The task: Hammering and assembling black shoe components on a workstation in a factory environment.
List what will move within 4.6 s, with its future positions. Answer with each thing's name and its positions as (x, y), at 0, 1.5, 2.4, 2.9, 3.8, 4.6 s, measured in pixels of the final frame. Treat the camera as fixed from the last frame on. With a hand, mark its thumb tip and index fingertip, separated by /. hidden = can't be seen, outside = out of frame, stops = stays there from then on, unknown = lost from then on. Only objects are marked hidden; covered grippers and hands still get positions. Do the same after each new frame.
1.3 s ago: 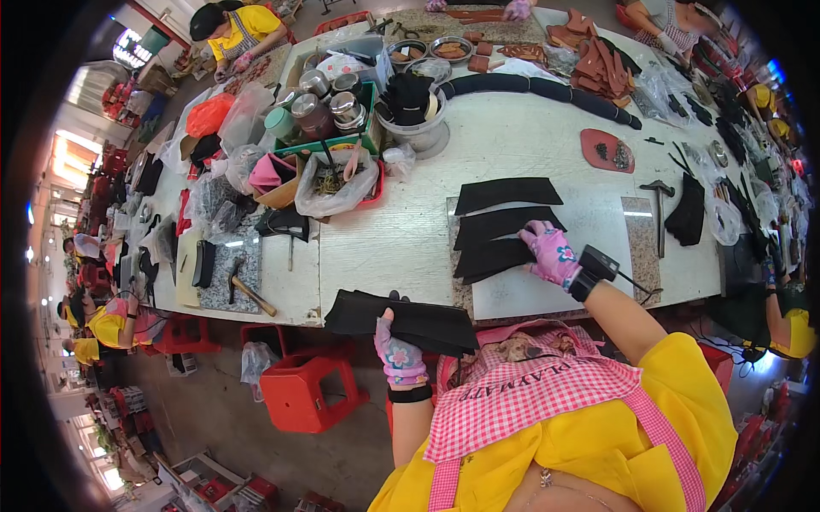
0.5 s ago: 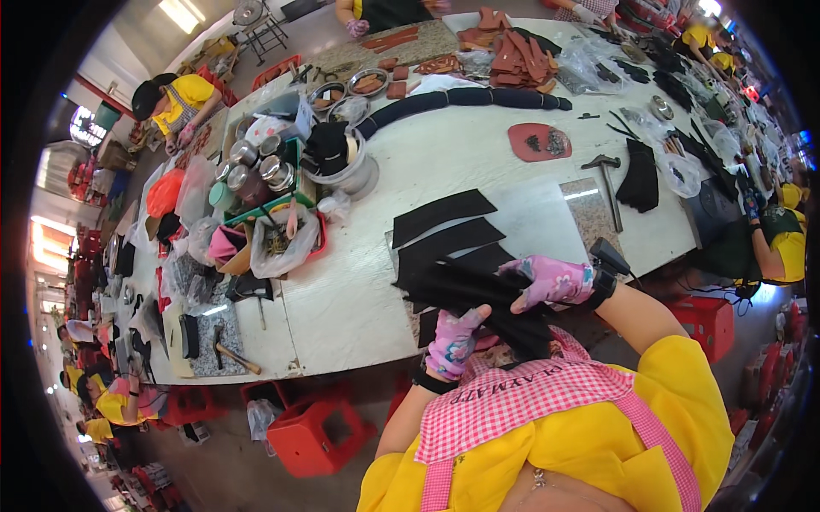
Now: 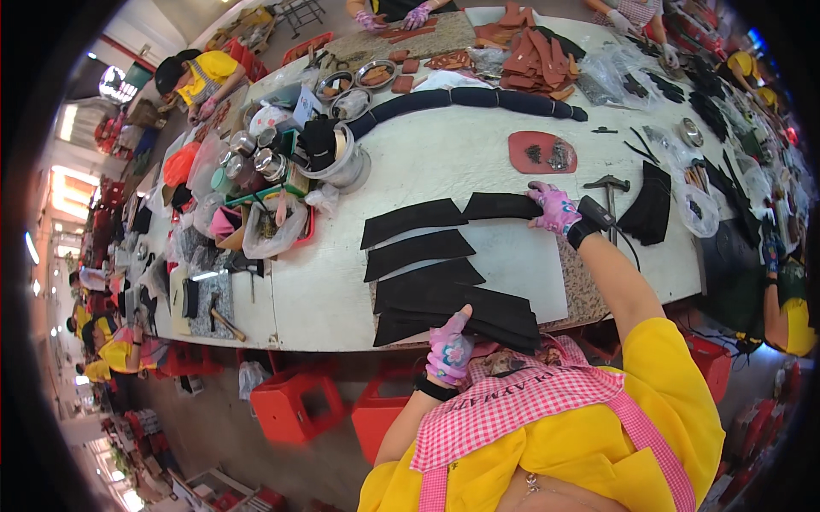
stack of black shoe pieces: (461, 311) (503, 326) (509, 342) (660, 202) (649, 198) (649, 198)
wooden-handled hammer: (610, 201) (610, 201) (610, 201) (610, 201) (603, 203) (638, 233)
left hand: (470, 312)/(476, 304) (512, 330)/(497, 313) (500, 349)/(496, 334) (516, 247)/(515, 218) (342, 284)/(337, 284) (184, 103)/(414, 6)
right hand: (534, 226)/(530, 192) (537, 285)/(531, 252) (557, 280)/(557, 270) (647, 216)/(667, 201) (612, 217)/(611, 214) (639, 263)/(649, 254)

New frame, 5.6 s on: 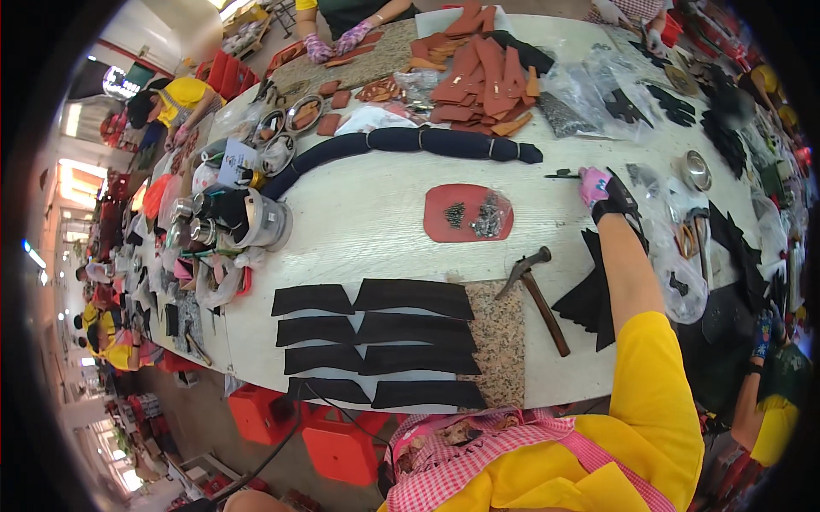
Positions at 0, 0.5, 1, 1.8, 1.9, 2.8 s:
wooden-handled hammer: (536, 292) (536, 292) (536, 292) (536, 292) (536, 292) (503, 265)
thin metal punch: (564, 175) (547, 214) (532, 212) (333, 392) (314, 407) (262, 296)
right hand: (584, 180)/(581, 175) (561, 234)/(564, 232) (543, 247)/(543, 235) (318, 424)/(311, 405) (322, 419)/(323, 405) (477, 289)/(485, 281)

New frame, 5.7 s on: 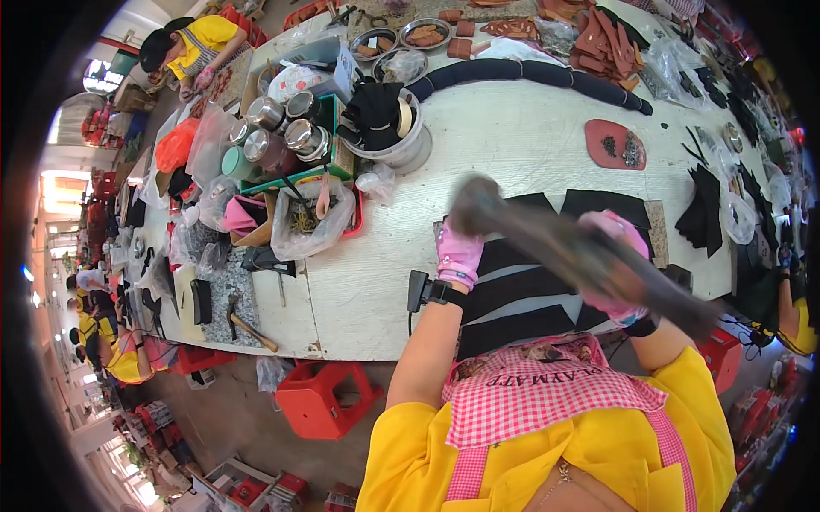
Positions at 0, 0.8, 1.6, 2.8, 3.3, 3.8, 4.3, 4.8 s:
wooden-handled hammer: (583, 256) (544, 264) (514, 280) (544, 291) (560, 291) (565, 313) (529, 329) (563, 309)
thin metal punch: hidden (451, 255) hidden hidden (453, 247) (463, 289) (466, 287) (469, 284)
left hand: (471, 218)/(467, 211) (463, 256)/(462, 251) (473, 258)/(469, 251) (487, 245)/(484, 242) (469, 248)/(464, 252) (475, 290)/(474, 285) (492, 292)/(490, 285) (482, 286)/(480, 283)
right hand: (557, 248)/(555, 225) (551, 277)/(545, 243) (531, 297)/(531, 277) (543, 300)/(544, 264) (567, 312)/(570, 275) (569, 325)/(571, 301) (543, 338)/(538, 318) (568, 322)/(573, 289)

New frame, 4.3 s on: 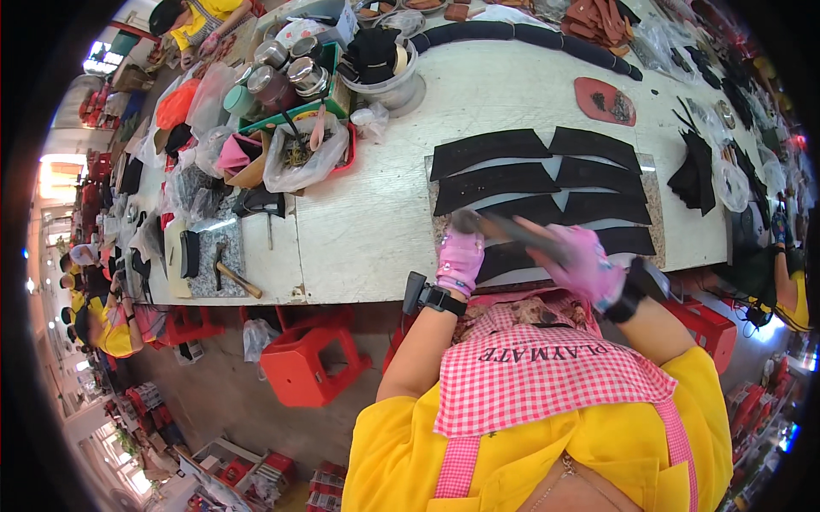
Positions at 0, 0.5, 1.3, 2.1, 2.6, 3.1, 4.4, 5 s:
wooden-handled hammer: (519, 234) (554, 222) (536, 249) (536, 260) (522, 260) (543, 238) (602, 215) (623, 159)
thin metal punch: (454, 222) (456, 218) (471, 220) (452, 262) (465, 259) (460, 254) (464, 241) (535, 140)
curved black shoe piece: (506, 259) (506, 259) (506, 259) (506, 259) (506, 259) (506, 259) (524, 244) (514, 248)
left hand: (481, 225)/(478, 219) (470, 219)/(468, 218) (483, 222)/(479, 221) (464, 264)/(461, 256) (477, 261)/(474, 257) (472, 255)/(465, 254) (477, 246)/(470, 245) (546, 142)/(543, 139)
right hand: (534, 258)/(528, 236) (561, 247)/(563, 210) (551, 275)/(548, 244) (546, 276)/(540, 245) (548, 286)/(536, 249) (556, 260)/(549, 227) (603, 241)/(612, 208) (631, 179)/(630, 151)

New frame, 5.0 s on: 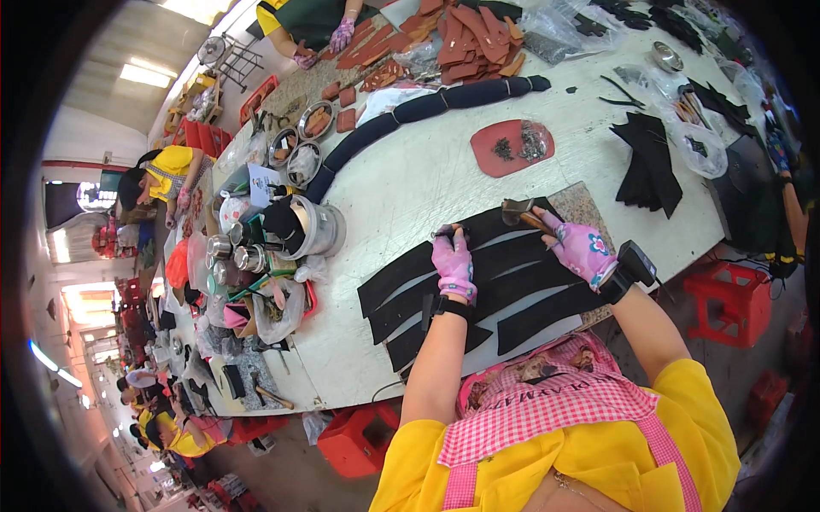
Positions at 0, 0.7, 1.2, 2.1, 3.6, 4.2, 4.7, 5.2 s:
wooden-handled hammer: (533, 220) (533, 219) (499, 210) (575, 252) (527, 237) (546, 245) (528, 247) (556, 277)
thin metal punch: (447, 232) (455, 233) hidden hidden (487, 262) (473, 258) (473, 274) (472, 290)
left hand: (459, 229)/(456, 226) (464, 232)/(462, 227) (478, 223)/(474, 221) (480, 224)/(475, 218) (497, 256)/(490, 255) (485, 256)/(484, 254) (506, 250)/(499, 250) (487, 285)/(485, 281)
right hand: (549, 238)/(540, 206) (553, 230)/(536, 201) (523, 223)/(499, 199) (566, 242)/(543, 219) (548, 254)/(532, 229) (567, 267)/(555, 237) (554, 261)/(536, 235) (575, 287)/(562, 262)

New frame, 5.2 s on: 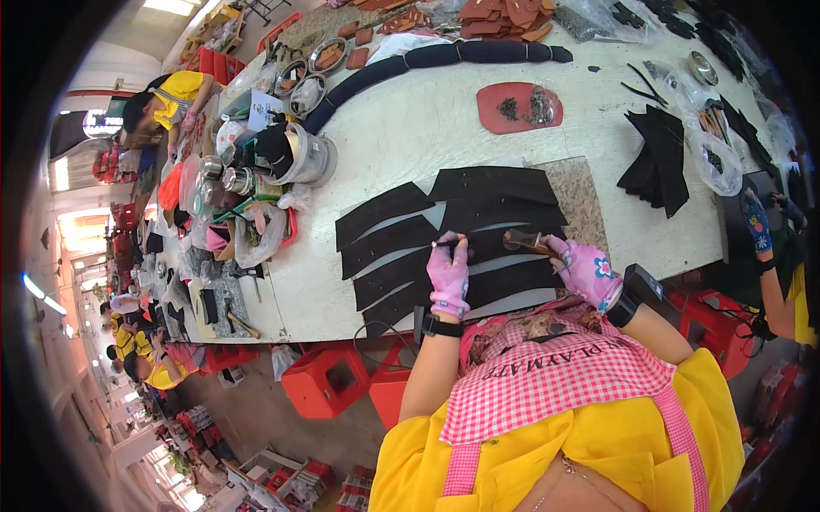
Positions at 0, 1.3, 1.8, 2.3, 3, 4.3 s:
wooden-handled hammer: (536, 246) (545, 239) (536, 243) (535, 242) (582, 334) (545, 255)
thin metal punch: (447, 243) (463, 238) (435, 235) (461, 241) (481, 237) (464, 277)
left hand: (463, 241)/(462, 236) (474, 240)/(469, 236) (454, 230)/(451, 230) (472, 242)/(470, 237) (493, 244)/(487, 237) (478, 278)/(479, 273)
right hand: (554, 261)/(544, 232) (559, 266)/(556, 235) (550, 267)/(542, 239) (551, 265)/(543, 237) (559, 319)/(555, 294) (554, 277)/(555, 247)

